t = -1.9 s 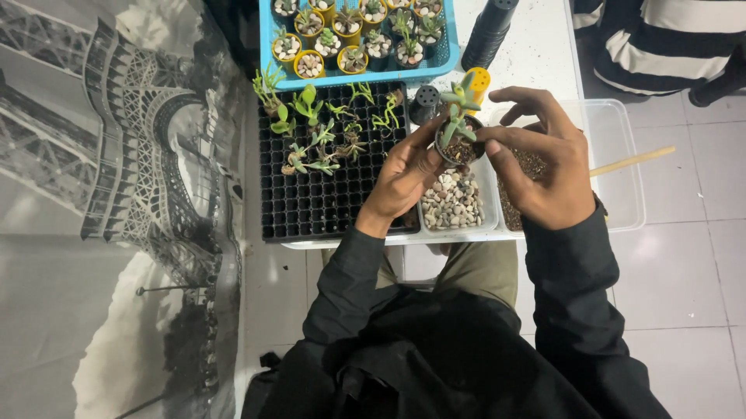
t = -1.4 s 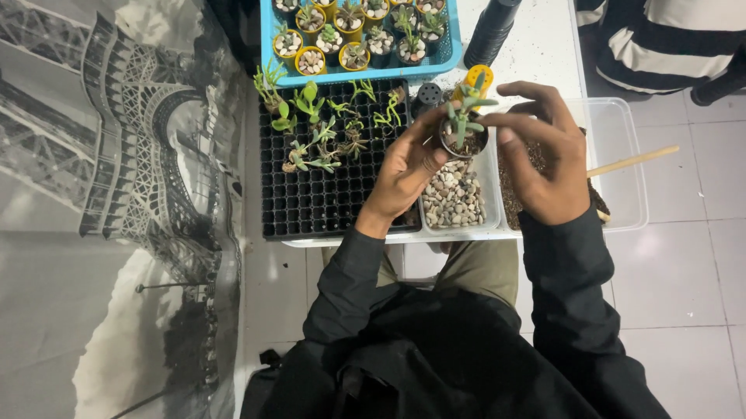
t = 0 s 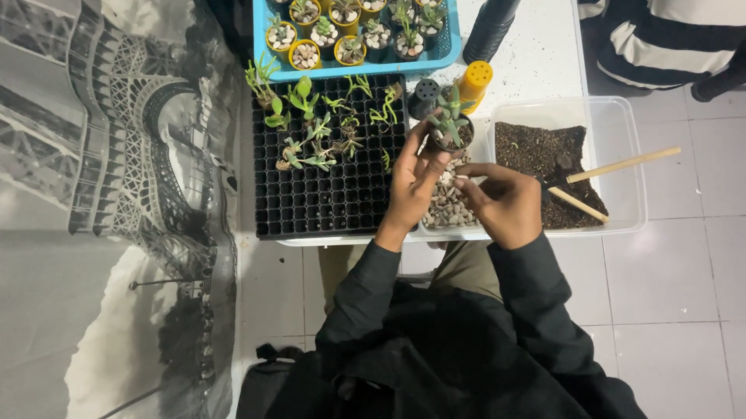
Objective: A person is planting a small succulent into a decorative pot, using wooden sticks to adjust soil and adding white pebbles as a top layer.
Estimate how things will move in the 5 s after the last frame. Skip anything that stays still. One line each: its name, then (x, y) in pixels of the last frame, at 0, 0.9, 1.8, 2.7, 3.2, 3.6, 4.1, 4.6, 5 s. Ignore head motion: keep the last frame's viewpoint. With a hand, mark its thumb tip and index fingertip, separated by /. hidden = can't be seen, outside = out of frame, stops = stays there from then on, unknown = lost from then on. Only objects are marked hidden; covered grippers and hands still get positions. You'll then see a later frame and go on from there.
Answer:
small black pot with succulent: (451, 132) (452, 134) (451, 134) (448, 136) (454, 147) (459, 146) (460, 143) (467, 139) (467, 136)
small white pebble: hidden hidden hidden hidden (499, 135) (493, 138) (483, 150) (481, 144) (482, 140)
left hand: (448, 155)/(437, 112) (446, 154)/(437, 113) (445, 153)/(433, 110) (441, 154)/(433, 112) (461, 164)/(442, 122) (468, 165)/(445, 117) (462, 160)/(445, 111) (472, 157)/(457, 101) (468, 157)/(453, 106)
right hand: (457, 180)/(456, 170) (469, 152)/(476, 140) (464, 159)/(468, 152) (496, 148)/(501, 142) (503, 136)/(515, 130) (488, 134)/(500, 127) (475, 147)/(491, 140) (484, 136)/(488, 128) (527, 119)/(509, 119)

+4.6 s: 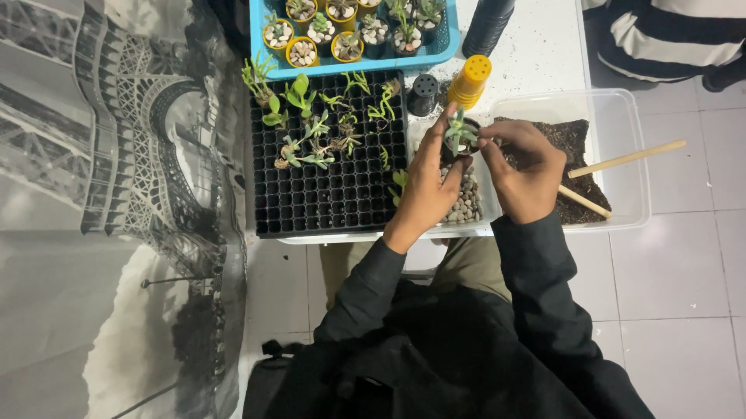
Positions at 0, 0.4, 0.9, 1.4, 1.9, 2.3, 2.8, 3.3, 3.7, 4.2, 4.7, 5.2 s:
left hand: (468, 155)/(451, 99) (464, 156)/(448, 104) (463, 162)/(452, 97) (466, 164)/(450, 104) (466, 162)/(446, 102) (464, 158)/(442, 103) (458, 158)/(438, 96) (459, 157)/(438, 95) (460, 154)/(435, 92) (463, 158)/(433, 96) (475, 170)/(447, 105) (478, 170)/(455, 108)
right hand: (479, 134)/(483, 126) (522, 117)/(504, 117) (460, 145)/(468, 124) (468, 133)/(483, 130) (472, 135)/(474, 131) (481, 134)/(479, 123) (486, 134)/(481, 119) (489, 131)/(482, 126) (503, 146)/(487, 135) (523, 115)/(518, 125) (487, 89)/(492, 92) (481, 118)/(477, 112)

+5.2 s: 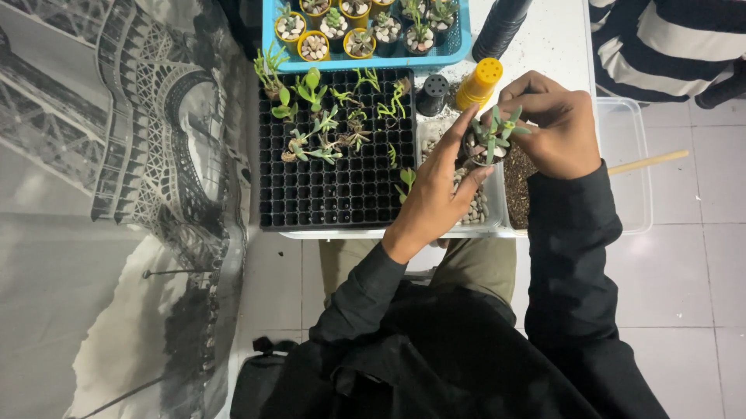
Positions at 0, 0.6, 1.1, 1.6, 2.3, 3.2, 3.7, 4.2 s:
small black pot with succulent: (486, 142) (482, 140) (481, 138) (478, 136) (462, 132) (438, 128) (444, 125) (453, 129)
left hand: (491, 171)/(471, 107) (487, 168)/(466, 105) (486, 167)/(462, 102) (482, 165)/(462, 99) (466, 155)/(441, 91) (446, 146)/(407, 85) (452, 145)/(417, 84) (460, 150)/(429, 94)
right hand: (495, 120)/(492, 114) (525, 92)/(505, 130) (525, 93)/(488, 111) (517, 95)/(483, 114) (546, 80)/(510, 96) (435, 192)/(439, 185) (442, 188)/(441, 178) (460, 175)/(457, 163)

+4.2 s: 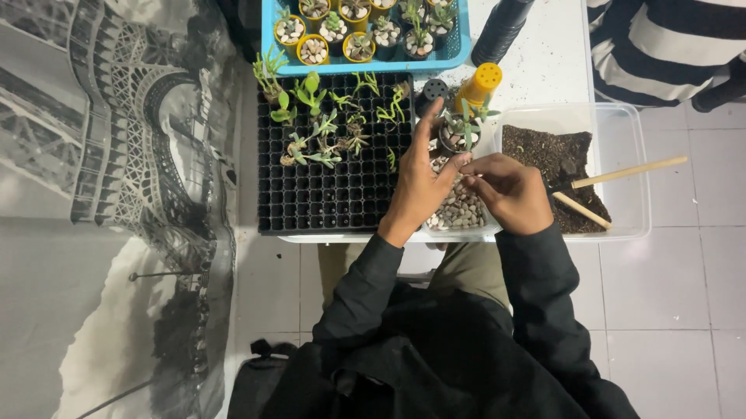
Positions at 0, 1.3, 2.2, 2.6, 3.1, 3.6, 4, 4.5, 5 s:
right hand: (463, 178)/(461, 166) (473, 166)/(477, 158) (484, 155)/(485, 149) (474, 149)/(474, 141) (492, 158)/(480, 147) (484, 157)/(473, 140) (489, 157)/(479, 140) (491, 158)/(473, 144) (493, 159)/(473, 139)

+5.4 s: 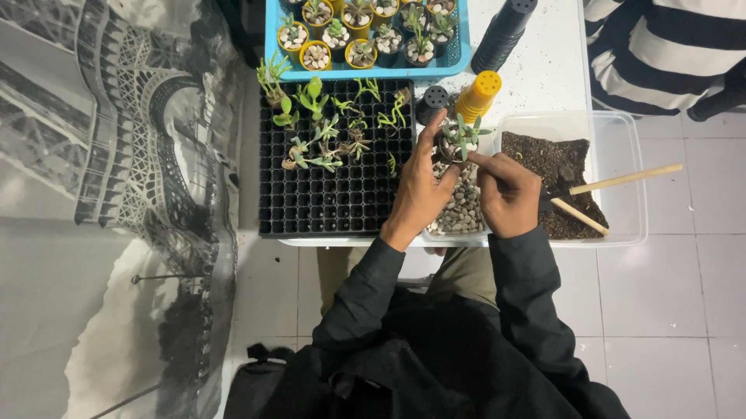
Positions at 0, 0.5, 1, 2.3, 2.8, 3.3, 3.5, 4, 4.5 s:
small black pot with succulent: (457, 142) (457, 143) (455, 140) (414, 0) hidden hidden hidden hidden hidden
left hand: (462, 165)/(442, 110) (462, 161)/(444, 107) (466, 157)/(437, 102) (441, 2)/outside unknown
right hand: (489, 168)/(468, 153) (506, 170)/(487, 149) (504, 174)/(477, 181) (491, 180)/(469, 181) (487, 172)/(469, 172) (485, 172)/(468, 174) (486, 168)/(474, 174) (485, 168)/(467, 172) (488, 168)/(468, 172)

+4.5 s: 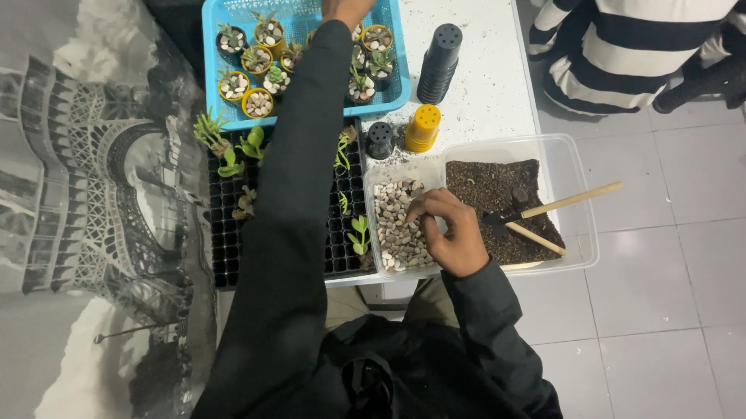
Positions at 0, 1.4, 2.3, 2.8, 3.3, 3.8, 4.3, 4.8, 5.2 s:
short stack of black plastic pots: (380, 140) (380, 140) (380, 140) (380, 140) (381, 139) (382, 139) (385, 125) (382, 131) (385, 165)
right hand: (427, 212)/(407, 219) (424, 274)/(404, 287) (411, 268)/(414, 265) (397, 276)/(404, 268) (395, 278)/(387, 284) (393, 281)/(380, 293) (402, 281)/(382, 290) (397, 294)/(385, 283) (415, 305)/(401, 299)

